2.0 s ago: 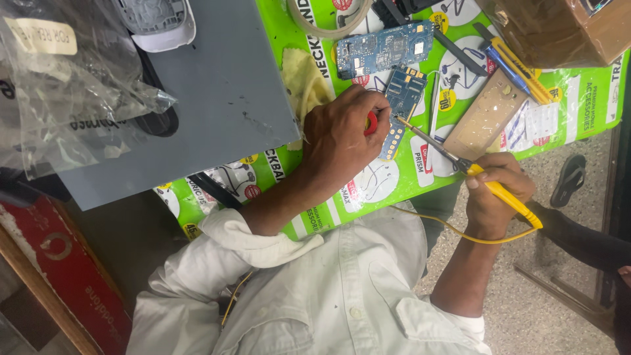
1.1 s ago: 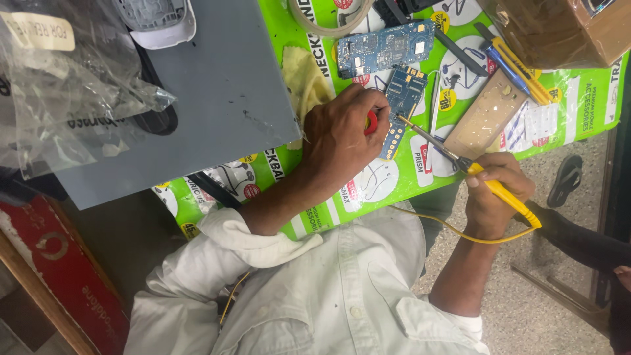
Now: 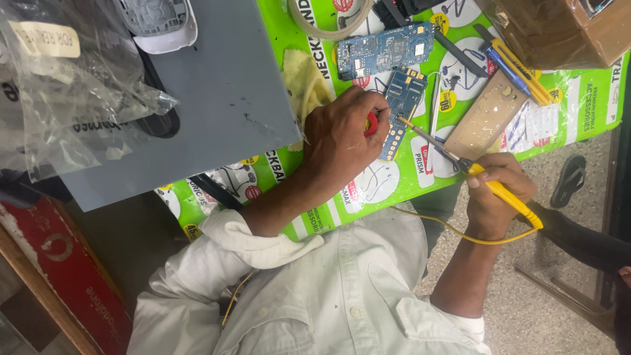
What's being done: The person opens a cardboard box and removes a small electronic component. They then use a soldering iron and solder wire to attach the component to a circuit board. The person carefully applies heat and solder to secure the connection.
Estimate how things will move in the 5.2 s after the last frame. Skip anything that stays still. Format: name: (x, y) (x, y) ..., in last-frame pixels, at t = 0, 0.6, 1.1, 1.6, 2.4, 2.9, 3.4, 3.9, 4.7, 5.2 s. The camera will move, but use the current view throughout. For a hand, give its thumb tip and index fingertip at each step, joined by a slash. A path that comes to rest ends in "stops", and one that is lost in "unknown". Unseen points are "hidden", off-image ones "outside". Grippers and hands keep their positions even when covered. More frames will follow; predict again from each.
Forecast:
yellow soldering iron: (477, 171) (479, 169) (508, 141) (493, 161) (476, 164) (478, 161) (483, 162) (485, 160) (472, 154) (457, 154)
blue circuit board with gold keypad contacts: (399, 112) (399, 112) (399, 112) (399, 112) (399, 112) (399, 112) (399, 112) (399, 112) (381, 99) (380, 93)
small red solder wire spool: (371, 124) (370, 124) (356, 108) (355, 110) (350, 117) (356, 120) (359, 121) (361, 121) hidden hidden
left hand: (387, 113)/(380, 109) (387, 113)/(380, 109) (381, 92)/(372, 92) (378, 95)/(375, 91) (376, 106)/(372, 98) (379, 109)/(373, 105) (381, 112)/(374, 106) (379, 112)/(372, 106) (375, 130)/(353, 96) (369, 123)/(350, 88)
right hand: (466, 176)/(481, 172) (470, 173)/(485, 168) (500, 152)/(516, 138) (502, 159)/(515, 162) (472, 157)/(491, 163) (477, 155)/(496, 162) (483, 156)/(500, 164) (485, 156)/(502, 163) (477, 148)/(494, 156) (458, 148)/(476, 158)

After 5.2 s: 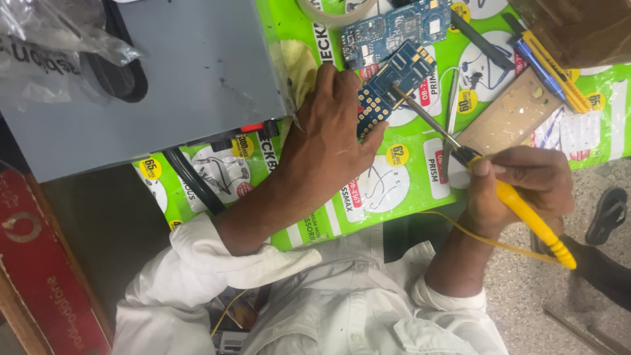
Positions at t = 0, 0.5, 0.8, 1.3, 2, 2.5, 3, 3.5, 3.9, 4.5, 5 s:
yellow soldering iron: (479, 167) (471, 177) (469, 174) (471, 174) (476, 176) (473, 175) (483, 173) (506, 191) (521, 176) (532, 152) (528, 159)
blue circuit board with gold keypad contacts: (391, 90) (390, 88) (388, 87) (388, 86) (391, 89) (391, 89) (392, 89) (386, 120) (380, 134) stops
left hand: (379, 125)/(358, 84) (379, 127)/(352, 92) (380, 125)/(351, 89) (379, 126)/(351, 88) (376, 127)/(353, 89) (376, 127)/(353, 92) (374, 126)/(357, 86) (366, 155)/(344, 117) (353, 162)/(342, 129) (350, 159)/(344, 133) (351, 155)/(342, 133)
right hand: (480, 158)/(502, 173) (475, 168)/(493, 183) (472, 164)/(492, 180) (477, 161)/(497, 180) (483, 170)/(500, 184) (482, 168)/(499, 183) (496, 165)/(508, 181) (534, 189)/(535, 194) (538, 188)/(552, 168) (573, 127)/(551, 137) (563, 145)/(551, 144)

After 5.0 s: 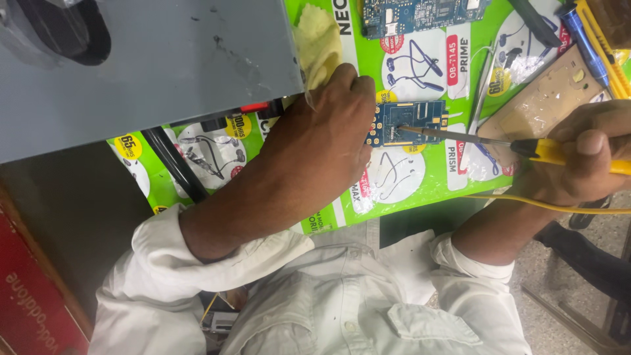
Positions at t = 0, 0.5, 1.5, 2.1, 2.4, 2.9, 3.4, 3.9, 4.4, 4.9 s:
yellow soldering iron: (548, 151) (535, 150) (541, 151) (546, 152) (538, 150) (549, 149) (539, 149) (541, 150) (533, 152) (541, 151)
right hand: (592, 138)/(576, 135) (568, 137)/(567, 138) (575, 148)/(565, 146) (578, 141)/(578, 144) (571, 141)/(566, 145) (591, 141)/(581, 138) (573, 143)/(571, 137) (576, 144)/(569, 140) (561, 149)/(565, 144) (574, 144)/(571, 146)

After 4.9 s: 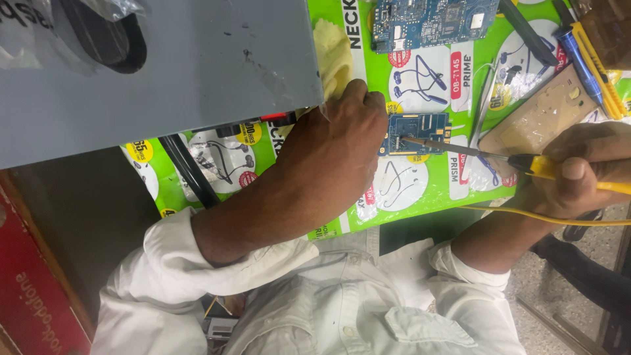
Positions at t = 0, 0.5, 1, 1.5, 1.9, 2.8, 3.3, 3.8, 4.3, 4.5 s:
yellow soldering iron: (543, 168) (537, 166) (543, 167) (595, 132) (450, 213) (425, 237) (512, 150) (467, 177) (483, 173) (494, 165)
blue circuit board with gold keypad contacts: (404, 134) (405, 134) (405, 133) (404, 130) (397, 114) (402, 123) (402, 86) (406, 75) stops
left hand: (366, 148)/(360, 128) (366, 147)/(361, 126) (363, 149)/(360, 126) (369, 155)/(359, 118) (377, 143)/(348, 112) (371, 161)/(354, 116) (382, 124)/(355, 87) (384, 120)/(352, 88) stops
right hand: (576, 162)/(573, 163) (566, 163)/(566, 163) (577, 163)/(575, 156) outside (453, 218)/(467, 226) (411, 234)/(431, 256) (521, 172)/(524, 167) (467, 166)/(479, 184) (491, 163)/(508, 185) (491, 164)/(516, 179)

